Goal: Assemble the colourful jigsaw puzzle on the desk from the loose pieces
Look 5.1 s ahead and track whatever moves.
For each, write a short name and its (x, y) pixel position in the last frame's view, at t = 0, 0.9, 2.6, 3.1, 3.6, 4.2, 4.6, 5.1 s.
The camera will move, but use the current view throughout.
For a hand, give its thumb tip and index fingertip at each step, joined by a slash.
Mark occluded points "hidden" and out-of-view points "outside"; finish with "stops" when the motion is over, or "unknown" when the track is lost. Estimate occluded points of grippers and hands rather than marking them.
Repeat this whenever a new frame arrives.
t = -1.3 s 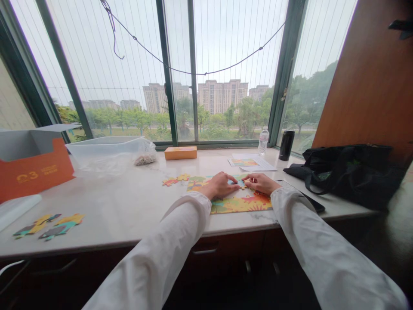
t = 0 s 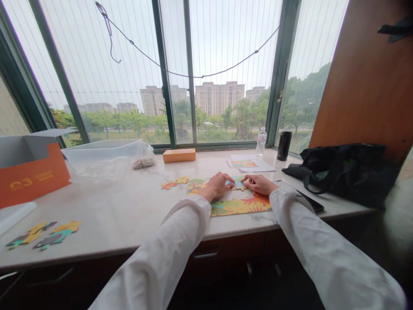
orange-red puzzle piece: (168, 185) (168, 185) (168, 185) (167, 186) (166, 187) (185, 184) (231, 185) (244, 193)
left hand: (232, 184)/(235, 183) (225, 185)/(235, 186) (195, 172)/(194, 171) unknown
right hand: (244, 184)/(242, 184) (244, 184)/(242, 183) (246, 183)/(246, 181) (242, 181)/(242, 180) (182, 193)/(183, 181) (188, 193)/(190, 181) (233, 194)/(231, 179) (248, 190)/(246, 189)

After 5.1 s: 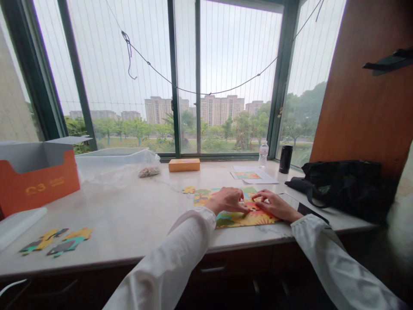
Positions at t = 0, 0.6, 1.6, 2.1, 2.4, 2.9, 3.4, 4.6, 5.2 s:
yellow puzzle piece: (188, 190) (188, 190) (188, 190) (188, 190) (188, 192) (187, 187) (204, 188) (239, 206) (239, 206)
left hand: (251, 214)/(242, 202) (249, 206)/(247, 204) (249, 195)/(245, 191) (186, 188)/(183, 184) (188, 196)/(188, 185) (188, 194)/(187, 179) (205, 197)/(205, 179) (232, 213)/(239, 213) (233, 213)/(241, 214)
right hand: (255, 201)/(252, 200) (256, 203)/(253, 202) (260, 197)/(257, 196) (257, 199)/(256, 199) (247, 196)/(248, 196) (198, 192)/(198, 187) (210, 197)/(209, 185) (244, 209)/(240, 201) (244, 209)/(242, 203)

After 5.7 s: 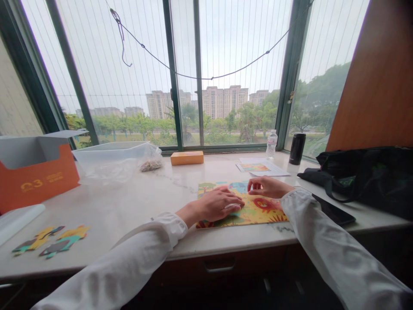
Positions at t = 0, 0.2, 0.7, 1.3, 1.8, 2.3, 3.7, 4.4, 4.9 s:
grey, teal and orange puzzle piece: (65, 241) (65, 241) (65, 241) (65, 241) (65, 241) (65, 241) (107, 239) (181, 206) (233, 203)
left hand: (241, 209)/(248, 209) (241, 209)/(248, 210) (241, 210)/(248, 209) (241, 212)/(247, 210) (242, 210)/(247, 210) (245, 219)/(241, 210) (91, 259)/(106, 238) (176, 220)/(180, 204) (233, 208)/(234, 199)
right hand: (248, 195)/(250, 194) (248, 196)/(251, 195) (250, 199)/(250, 195) (250, 201)/(254, 194) (248, 202)/(254, 193) (247, 206)/(253, 200) (98, 260)/(113, 234) (187, 216)/(188, 199) (238, 199)/(237, 195)

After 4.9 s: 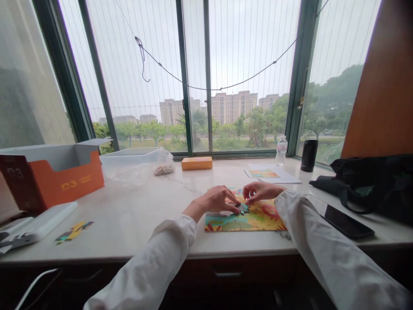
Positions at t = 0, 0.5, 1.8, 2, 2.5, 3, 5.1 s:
grey, teal and orange puzzle piece: (241, 207) (241, 209) (225, 209) (226, 210) (226, 210) (226, 210) hidden
yellow, navy and teal puzzle piece: (74, 232) (74, 232) (74, 232) (74, 232) (74, 232) (74, 232) (89, 239)
left hand: (241, 212)/(242, 203) (241, 213)/(242, 209) (226, 209)/(228, 208) (225, 208)/(229, 206) (226, 209)/(227, 205) (226, 209)/(227, 205) (76, 241)/(90, 226)
right hand: (246, 204)/(245, 199) (247, 208)/(246, 204) (231, 208)/(234, 205) (231, 209)/(235, 206) (231, 208)/(234, 206) (232, 207)/(235, 203) (230, 196)/(233, 192)

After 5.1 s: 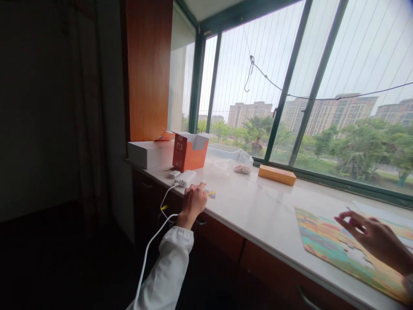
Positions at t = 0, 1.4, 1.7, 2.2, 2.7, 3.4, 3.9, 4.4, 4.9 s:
yellow, navy and teal puzzle piece: (209, 194) (246, 213) (279, 213) (359, 234) (361, 242) (361, 242) (356, 241) hidden hidden
left hand: (205, 192)/(209, 186) (242, 222)/(243, 202) (272, 223)/(270, 203) (351, 243)/(340, 224) (355, 246)/(340, 237) (358, 247)/(342, 238) (346, 232)/(334, 232) (313, 203)/(306, 206) (308, 208)/(306, 207)
right hand: (338, 223)/(339, 221) (250, 221)/(250, 207) (282, 223)/(282, 207) (368, 245)/(357, 229) (373, 259)/(360, 247) (372, 257)/(359, 249) (368, 244)/(363, 246) (399, 227)/(397, 236) outside

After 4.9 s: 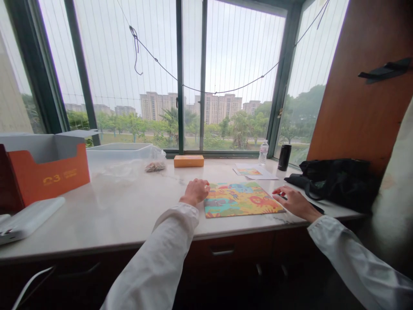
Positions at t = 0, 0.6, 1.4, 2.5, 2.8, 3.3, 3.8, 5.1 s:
colourful jigsaw puzzle: (241, 198) (236, 199) (225, 197) (204, 194) stops
left hand: (209, 187)/(209, 187) (213, 188)/(212, 190) (196, 188)/(197, 185) (177, 186)/(176, 183) (174, 177)/(175, 177) (186, 187)/(183, 181) (186, 195)/(184, 184) (173, 186)/(175, 180)
right hand: (274, 196)/(273, 196) (276, 204)/(275, 204) (252, 203)/(245, 192) (226, 193)/(226, 192) (222, 179)/(221, 179) (222, 190)/(219, 181) (221, 193)/(219, 186) (222, 187)/(223, 180)

